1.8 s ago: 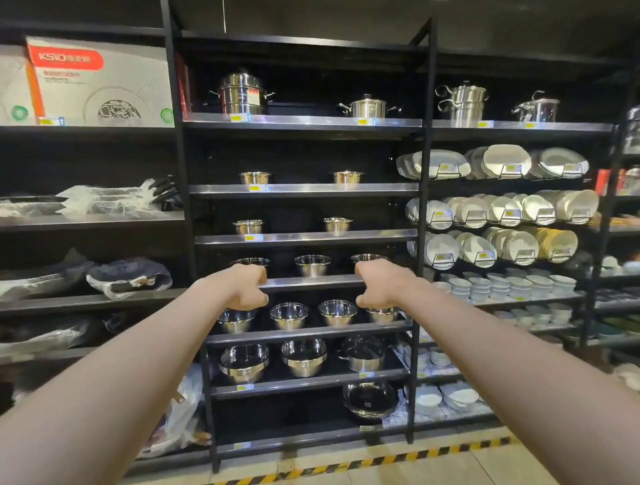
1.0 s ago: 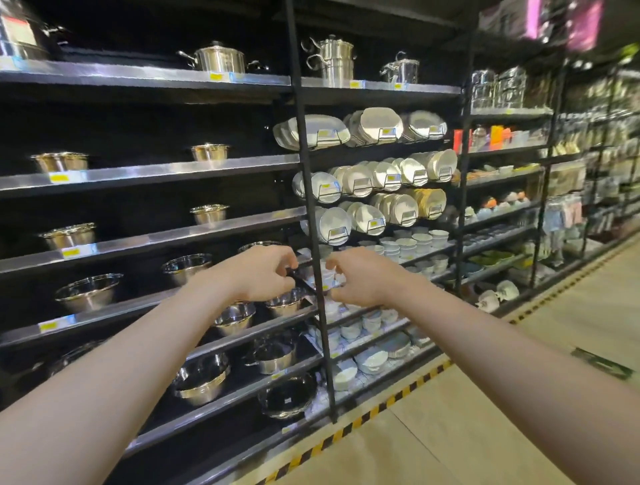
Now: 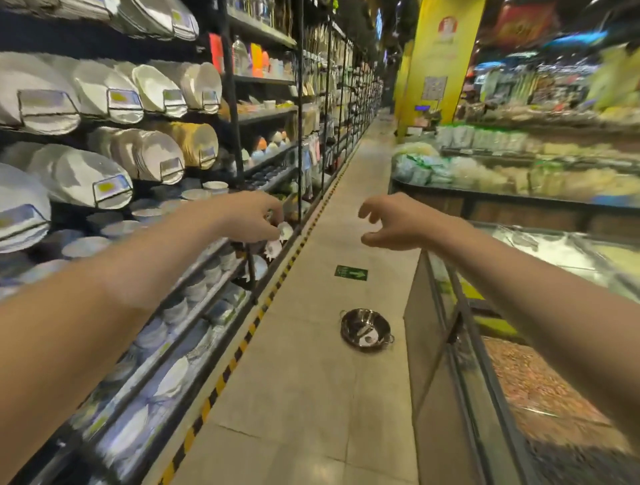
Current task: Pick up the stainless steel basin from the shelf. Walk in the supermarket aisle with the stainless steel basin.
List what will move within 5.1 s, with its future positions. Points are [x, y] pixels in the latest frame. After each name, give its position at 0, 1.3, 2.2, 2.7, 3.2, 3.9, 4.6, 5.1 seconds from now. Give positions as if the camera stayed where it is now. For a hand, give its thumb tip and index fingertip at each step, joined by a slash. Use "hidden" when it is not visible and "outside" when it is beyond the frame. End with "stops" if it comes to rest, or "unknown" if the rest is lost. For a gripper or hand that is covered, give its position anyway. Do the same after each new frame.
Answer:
divided stainless steel basin with handles: [366, 330] [366, 330] [366, 330] [360, 336] [361, 339] [365, 292] [404, 195] [449, 211]
left hand: [283, 230]/[284, 221] [364, 187]/[364, 186] [347, 327]/[346, 326] [346, 341]/[345, 341] [343, 330]/[339, 322] [349, 274]/[339, 268] [386, 168]/[375, 169] [451, 191]/[440, 195]
right hand: [360, 236]/[358, 215] [394, 196]/[398, 192] [377, 337]/[379, 338] [380, 342]/[383, 344] [379, 339]/[390, 336] [384, 283]/[397, 288] [428, 179]/[441, 192] [481, 206]/[498, 234]

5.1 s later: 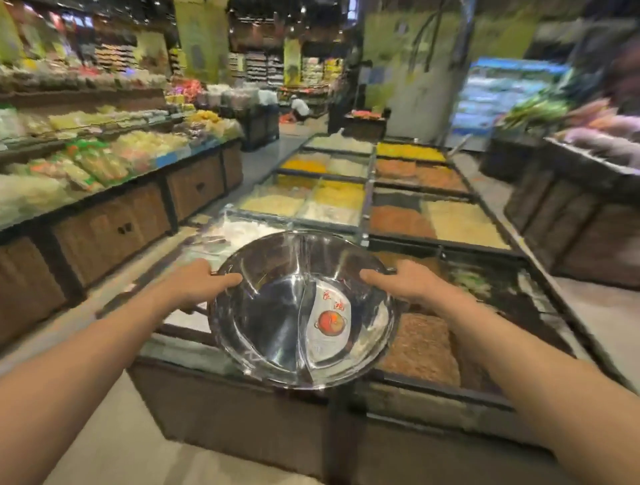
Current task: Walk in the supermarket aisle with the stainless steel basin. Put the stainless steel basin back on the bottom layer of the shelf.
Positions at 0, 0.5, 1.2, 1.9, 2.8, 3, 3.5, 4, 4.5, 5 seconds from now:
divided stainless steel basin with handles: [304, 308] outside outside hidden hidden hidden hidden hidden hidden hidden
left hand: [243, 274]/[214, 291] outside/[607, 308] outside unknown
right hand: [359, 269]/[385, 282] outside unknown

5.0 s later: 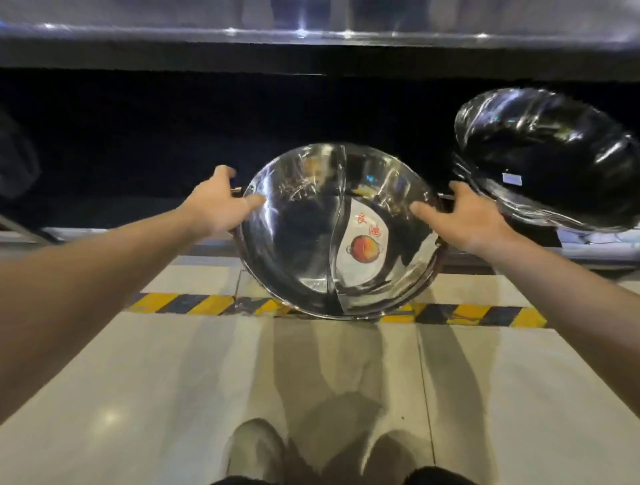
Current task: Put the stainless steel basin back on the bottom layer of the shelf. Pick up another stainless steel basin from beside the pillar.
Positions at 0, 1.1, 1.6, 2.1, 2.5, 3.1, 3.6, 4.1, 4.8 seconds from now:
divided stainless steel basin with handles: [340, 231] [337, 192] [342, 163] [340, 169] stops
left hand: [261, 195]/[230, 168] [296, 231]/[279, 206] [308, 212]/[291, 190] [303, 209]/[284, 185] outside/[166, 11] unknown
right hand: [411, 200]/[451, 178] [378, 244]/[415, 219] [381, 218]/[414, 185] [380, 214]/[416, 187] [614, 104]/[614, 79] unknown

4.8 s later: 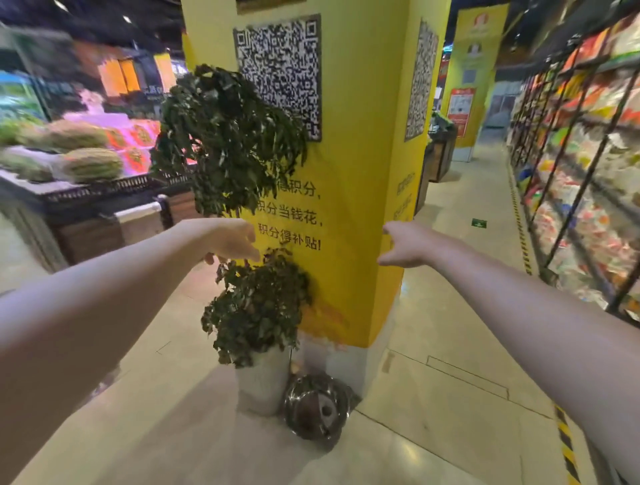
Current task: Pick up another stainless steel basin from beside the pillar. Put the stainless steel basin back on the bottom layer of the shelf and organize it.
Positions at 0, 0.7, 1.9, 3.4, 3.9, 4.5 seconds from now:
divided stainless steel basin with handles: [317, 407] [317, 407] [311, 406] [605, 281] outside hidden
left hand: [260, 256]/[251, 245] [298, 251]/[293, 249] [293, 408]/[285, 410] [558, 242]/[540, 244] outside outside
right hand: [374, 259]/[386, 234] [359, 265]/[372, 253] [331, 406]/[341, 403] outside unknown

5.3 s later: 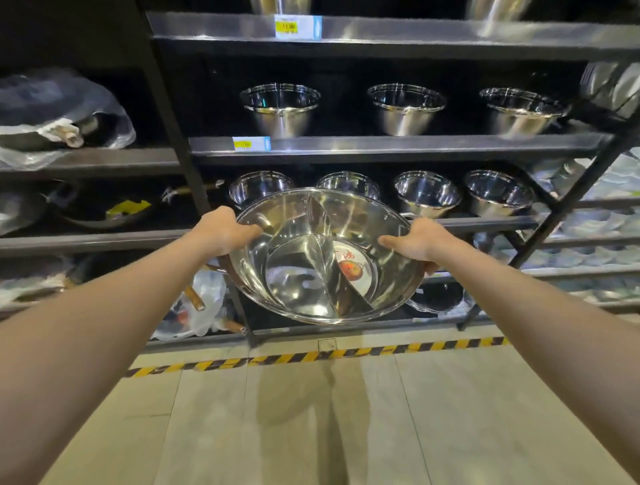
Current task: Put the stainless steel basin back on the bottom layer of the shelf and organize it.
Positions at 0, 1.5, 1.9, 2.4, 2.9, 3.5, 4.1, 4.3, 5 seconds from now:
divided stainless steel basin with handles: [322, 255] [295, 333] [294, 327] [293, 320] [290, 311] [287, 303] stops
left hand: [263, 226]/[238, 234] [271, 331]/[264, 332] [271, 324]/[258, 326] [273, 322]/[261, 321] [278, 328]/[271, 326] [281, 329]/[274, 320] [294, 330]/[290, 320] [287, 331]/[281, 320] [281, 328]/[266, 319]
right hand: [379, 238]/[409, 258] [318, 319]/[337, 306] [315, 318]/[333, 303] [306, 337]/[318, 320] [302, 334]/[313, 315] [306, 324]/[314, 312] [312, 314]/[315, 301] [314, 319]/[315, 307] [309, 327]/[308, 313]

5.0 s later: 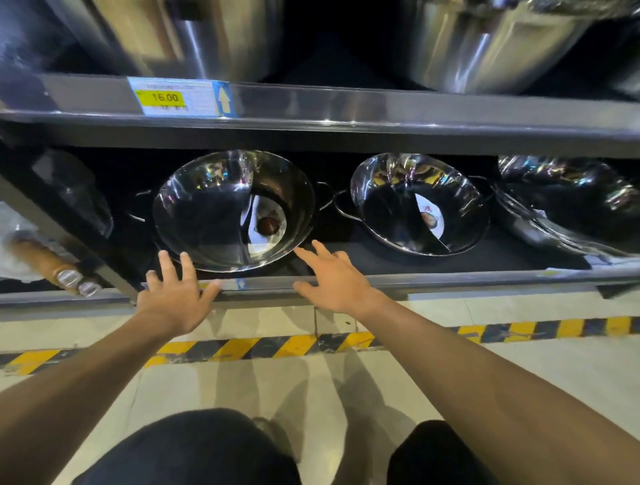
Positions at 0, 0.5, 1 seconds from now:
left hand: [218, 279]/[183, 254] [333, 304]/[329, 264] [381, 264]/[386, 229]
right hand: [297, 280]/[297, 245] [419, 286]/[444, 255] [439, 280]/[450, 248]

